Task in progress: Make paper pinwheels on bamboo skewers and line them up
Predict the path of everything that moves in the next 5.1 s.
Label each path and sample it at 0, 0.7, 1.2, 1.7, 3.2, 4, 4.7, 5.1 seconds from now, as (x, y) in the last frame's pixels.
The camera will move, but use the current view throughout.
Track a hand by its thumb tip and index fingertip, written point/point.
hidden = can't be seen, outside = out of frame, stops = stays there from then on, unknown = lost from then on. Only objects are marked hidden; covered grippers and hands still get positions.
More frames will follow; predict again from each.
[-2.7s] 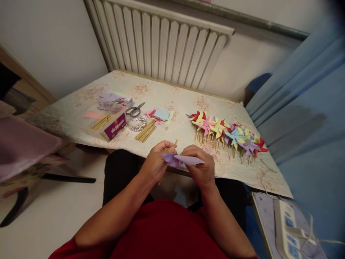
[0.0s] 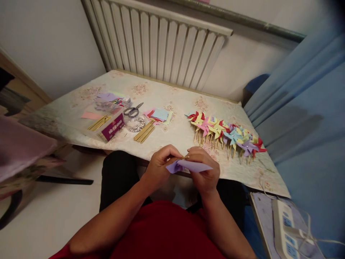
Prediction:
purple paper pinwheel on a bamboo skewer: (186, 165) (195, 173) (193, 170) (192, 151) (177, 124) (167, 117) stops
left hand: (184, 159)/(181, 161) (189, 162)/(185, 171) (187, 163)/(186, 168) (174, 166)/(174, 166) (171, 137)/(169, 140) (167, 131)/(166, 133) (167, 133)/(165, 133) (167, 134)/(165, 133)
right hand: (185, 162)/(185, 162) (189, 169)/(191, 166) (188, 166)/(191, 166) (193, 153)/(196, 149) (179, 123)/(181, 124) (172, 133)/(173, 135) (171, 129)/(171, 131) (172, 127)/(171, 131)

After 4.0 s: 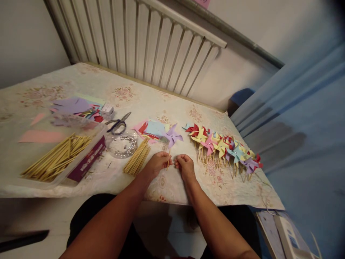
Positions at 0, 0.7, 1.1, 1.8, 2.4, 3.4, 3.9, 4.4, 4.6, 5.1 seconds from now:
right hand: (177, 157)/(178, 158) (175, 150)/(175, 153) (177, 149)/(175, 153) (173, 146)/(174, 151) (174, 146)/(175, 151) (173, 162)/(172, 166) (170, 163)/(169, 168) stops

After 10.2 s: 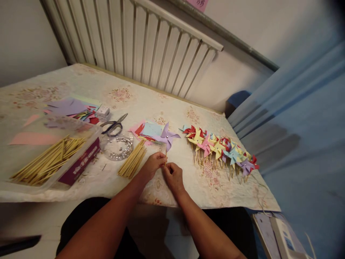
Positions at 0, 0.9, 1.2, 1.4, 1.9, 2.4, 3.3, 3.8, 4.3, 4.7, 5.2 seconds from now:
purple paper pinwheel on a bamboo skewer: (167, 137) (166, 137) (166, 137) (166, 137) (166, 137) (166, 137) (167, 137) (167, 137) (167, 137) (171, 138) (181, 146)
left hand: (169, 159)/(165, 160) (169, 160)/(165, 160) (169, 160)/(166, 160) (169, 160)/(166, 160) (169, 160)/(166, 160) (169, 160)/(165, 159) (169, 160)/(165, 159) (169, 161)/(165, 159) (169, 161)/(166, 160) (161, 166)/(163, 167) (158, 169)/(161, 169)
right hand: (164, 167)/(165, 171) (165, 167)/(165, 170) (165, 167)/(165, 170) (165, 167)/(165, 170) (165, 166)/(164, 169) (165, 167)/(165, 169) (165, 167)/(165, 169) (165, 167)/(164, 170) (166, 167)/(165, 169) (169, 167)/(168, 170) (179, 177)/(178, 180)

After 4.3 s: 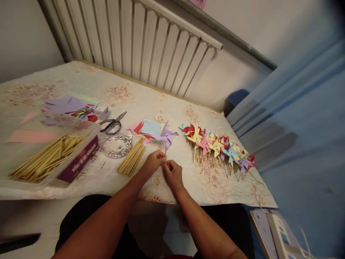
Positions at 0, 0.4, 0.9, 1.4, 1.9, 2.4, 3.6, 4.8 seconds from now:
purple paper pinwheel on a bamboo skewer: (166, 135) (170, 136) (180, 144) (194, 151) (211, 153) (222, 151) (230, 151) (227, 148)
left hand: (167, 159)/(165, 158) (160, 164)/(162, 165) (157, 167)/(160, 167) (159, 167)/(159, 165) stops
right hand: (164, 164)/(164, 167) (168, 165)/(167, 168) (177, 175)/(176, 177) (191, 182)/(190, 185) (214, 180)/(212, 183) (218, 176)/(217, 179) (222, 176)/(220, 178) (224, 172)/(221, 174)

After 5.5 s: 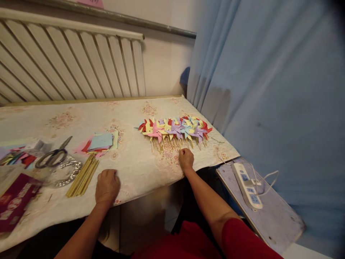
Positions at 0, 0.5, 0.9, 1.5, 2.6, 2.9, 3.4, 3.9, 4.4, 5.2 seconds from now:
right hand: (182, 150)/(180, 153) (181, 151)/(181, 153) (182, 151)/(181, 153) (182, 151)/(180, 153) (181, 150)/(180, 151) (182, 151)/(181, 152) (182, 152)/(180, 152) (182, 152)/(180, 152) (181, 151)/(181, 148) (179, 150)/(182, 143)

